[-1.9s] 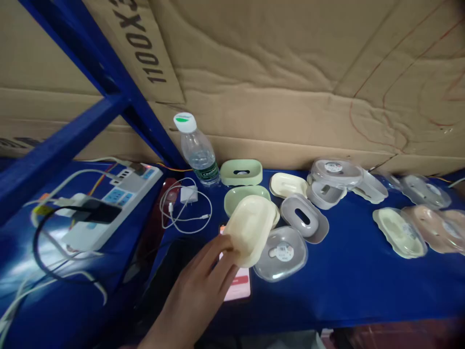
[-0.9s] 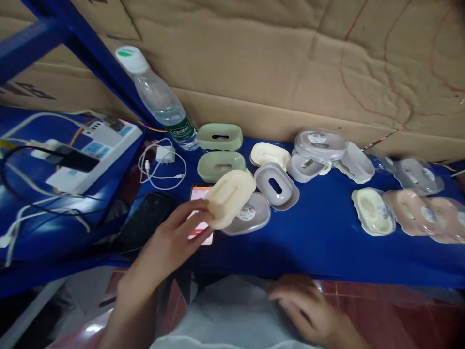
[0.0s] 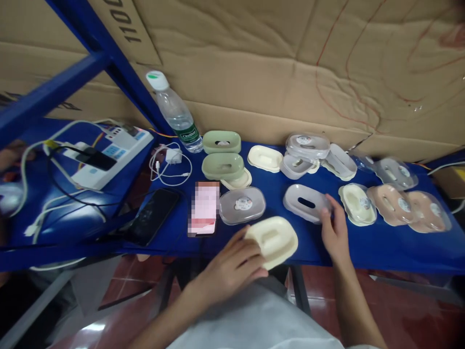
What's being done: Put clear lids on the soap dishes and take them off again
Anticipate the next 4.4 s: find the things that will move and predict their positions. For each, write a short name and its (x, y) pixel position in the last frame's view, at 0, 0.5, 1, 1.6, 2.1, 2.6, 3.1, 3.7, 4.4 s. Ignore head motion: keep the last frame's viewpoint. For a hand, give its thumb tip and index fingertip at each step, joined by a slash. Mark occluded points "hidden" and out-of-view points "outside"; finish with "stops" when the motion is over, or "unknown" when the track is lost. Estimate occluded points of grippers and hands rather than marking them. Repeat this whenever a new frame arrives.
gray slotted soap dish: (307, 204) (310, 198) (276, 232) (262, 225) (257, 225) (257, 221) (259, 221) (261, 229) (260, 228)
clear lid with sticker: (308, 143) (308, 143) (308, 143) (308, 143) (308, 143) (308, 143) (304, 157) (261, 226) (260, 226)
gray soap dish with clear lid: (242, 206) (242, 206) (256, 198) (278, 190) stops
gray slotted soap dish: (307, 148) (307, 148) (307, 148) (307, 148) (307, 148) (307, 148) (293, 149) (271, 157) (271, 157)
left hand: (264, 271)/(265, 268) (246, 244)/(254, 238) (244, 215)/(254, 202) (252, 250)/(257, 225) (249, 245)/(251, 230) (247, 239)/(254, 229) (248, 238)/(251, 218) (250, 243)/(249, 210) (254, 246)/(249, 211)
right hand: (322, 213)/(327, 196) (312, 221)/(310, 209) (280, 251)/(273, 241) (266, 246)/(258, 234) (288, 219)/(280, 207) (334, 190)/(346, 174) (304, 180)/(310, 153) (273, 247)/(265, 223) (275, 244)/(257, 238)

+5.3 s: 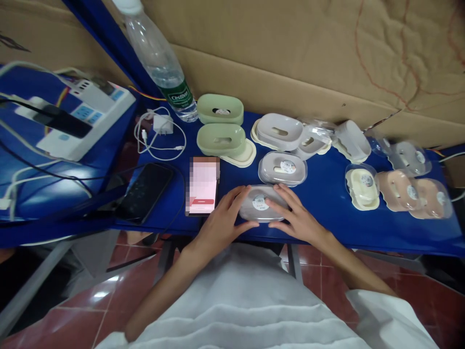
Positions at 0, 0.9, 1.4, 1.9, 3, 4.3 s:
gray slotted soap dish: (262, 207) (266, 221) (268, 220) (269, 219) (385, 233) (391, 232)
clear lid with sticker: (262, 204) (266, 219) (268, 218) (269, 217) (387, 232) (395, 230)
gray soap dish with clear lid: (283, 169) (286, 180) outside (418, 222) stops
gray slotted soap dish: (280, 131) (280, 131) (280, 131) (280, 131) (280, 131) (305, 123)
left hand: (257, 222)/(252, 185) (250, 235)/(252, 202) (252, 235)/(252, 201) (254, 237)/(254, 202) (255, 223)/(265, 211) (250, 185)/(256, 166)
right hand: (270, 224)/(266, 201) (286, 199)/(292, 175) (441, 241)/outside (388, 227)/(462, 233) (362, 234)/(409, 238) (308, 153)/(311, 134)

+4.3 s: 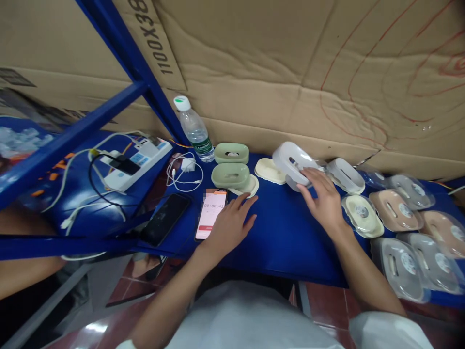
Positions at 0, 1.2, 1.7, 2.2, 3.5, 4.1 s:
gray slotted soap dish: (294, 163) (283, 215) (267, 224) (264, 221) (266, 219) (265, 229)
cream soap dish base: (246, 186) (275, 233) hidden hidden hidden hidden
clear lid with sticker: (309, 168) (309, 168) (309, 168) (309, 168) (316, 170) (268, 223)
left hand: (252, 213)/(257, 197) (261, 242)/(266, 220) (256, 238)/(261, 229) (253, 237)/(259, 226) (254, 236)/(261, 227) (253, 242)/(256, 217)
right hand: (299, 186)/(299, 171) (293, 241)/(288, 226) (282, 246)/(271, 236) (277, 241)/(269, 231) (312, 168)/(315, 163) (277, 252)/(267, 242)

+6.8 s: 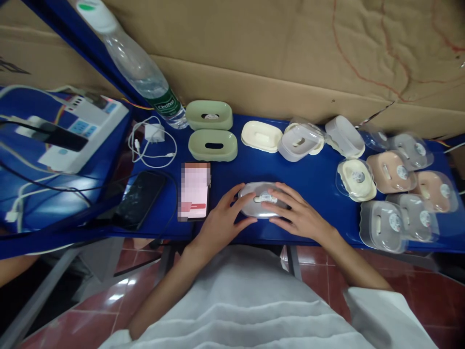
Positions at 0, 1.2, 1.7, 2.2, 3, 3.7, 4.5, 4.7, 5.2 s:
gray slotted soap dish: (381, 228) (381, 228) (381, 228) (381, 228) (376, 202) stops
clear lid with sticker: (386, 226) (386, 226) (386, 226) (386, 226) (379, 199) stops
gray slotted soap dish: (262, 202) (429, 163) (414, 165) stops
clear lid with sticker: (262, 199) (433, 159) (419, 162) stops
gray slotted soap dish: (298, 142) (298, 142) (298, 142) (297, 144) (253, 188) (249, 198) (240, 192) (243, 197) (255, 209)
cream soap dish base: (357, 179) (357, 179) (357, 179) (357, 179) (357, 179) (357, 179) (306, 194) (270, 207) (251, 226)
clear lid with sticker: (355, 178) (355, 178) (355, 178) (355, 178) (355, 178) (318, 176) (291, 183) stops
left hand: (254, 218)/(254, 193) (253, 227)/(260, 209) (253, 226)/(259, 209) (252, 229)/(259, 210) (251, 214)/(256, 202) (243, 216)/(248, 211) (232, 215)/(234, 211) (235, 218)/(239, 213) (246, 227)/(251, 222)
right hand: (273, 220)/(261, 205) (415, 166)/(452, 156) (368, 173)/(380, 157) (285, 163)/(281, 149) (353, 205)/(385, 196) (314, 194)/(318, 177) (299, 213)/(293, 203) (263, 227)/(254, 222) (273, 224)/(271, 200)

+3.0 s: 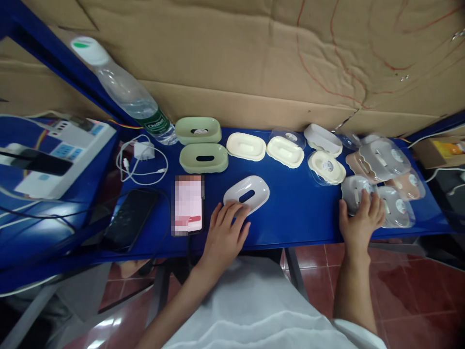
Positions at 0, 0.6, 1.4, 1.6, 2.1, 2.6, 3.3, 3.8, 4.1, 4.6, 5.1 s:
gray slotted soap dish: (246, 195) (243, 205) (235, 199) (237, 204) (250, 214) (248, 215) (248, 211) (255, 209) (308, 182) (318, 181) (318, 181)
cream soap dish base: (327, 168) (327, 168) (293, 192) (264, 207) (252, 229) hidden hidden hidden hidden hidden hidden
clear lid with sticker: (325, 170) (302, 178) (278, 186) (278, 186) (278, 186) (279, 182) (243, 208) (253, 206) (309, 180) (320, 178) (320, 178)
cream soap dish base: (285, 151) (285, 151) (285, 151) (285, 151) (285, 151) (285, 151) (285, 151) (285, 151) (285, 151) (274, 166) (243, 207)
left hand: (247, 221)/(251, 208) (240, 224)/(244, 218) (228, 223)/(230, 219) (231, 226)/(235, 221) (244, 234)/(247, 229) (244, 235)/(244, 221) (248, 228)/(236, 202) (247, 229)/(239, 199) (246, 229)/(244, 203) (242, 234)/(244, 213) (241, 226)/(252, 211)
right hand: (340, 201)/(366, 190) (304, 195)/(305, 179) (291, 214)/(285, 205) (260, 233)/(250, 228) (269, 229)/(265, 205) (283, 206)/(284, 183) (264, 227)/(260, 208) (271, 224)/(266, 204) (304, 200)/(319, 178) (271, 180)/(269, 172) (303, 169)/(291, 161)

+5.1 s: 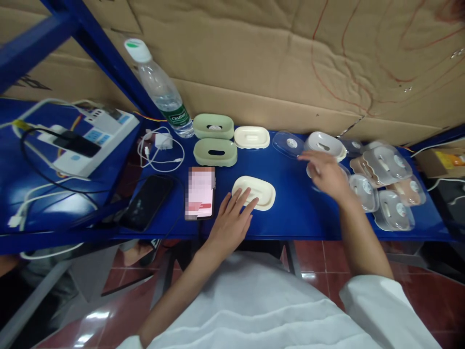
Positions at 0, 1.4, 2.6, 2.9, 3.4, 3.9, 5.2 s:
cream soap dish base: (254, 193) (255, 197) (254, 209) hidden hidden hidden hidden
gray slotted soap dish: (325, 145) (278, 157) (253, 196) (254, 197) (254, 202) (257, 205) (291, 153)
clear lid with sticker: (288, 143) hidden (277, 166) (254, 192) (254, 199) (257, 202) (292, 150)
green slotted soap dish: (215, 152) (215, 152) (215, 152) (215, 152) (215, 152) (215, 152) (243, 175)
left hand: (249, 215)/(260, 202) (251, 214)/(244, 190) (249, 215)/(234, 185) (251, 215)/(235, 184) (251, 219)/(240, 191) (248, 220)/(247, 198) (237, 191)/(244, 184)
right hand: (308, 167)/(298, 159) (281, 177)/(278, 161) (283, 181)/(279, 163) (275, 209)/(264, 189) (262, 218)/(250, 203) (263, 221)/(253, 204) (223, 138)/(217, 129)

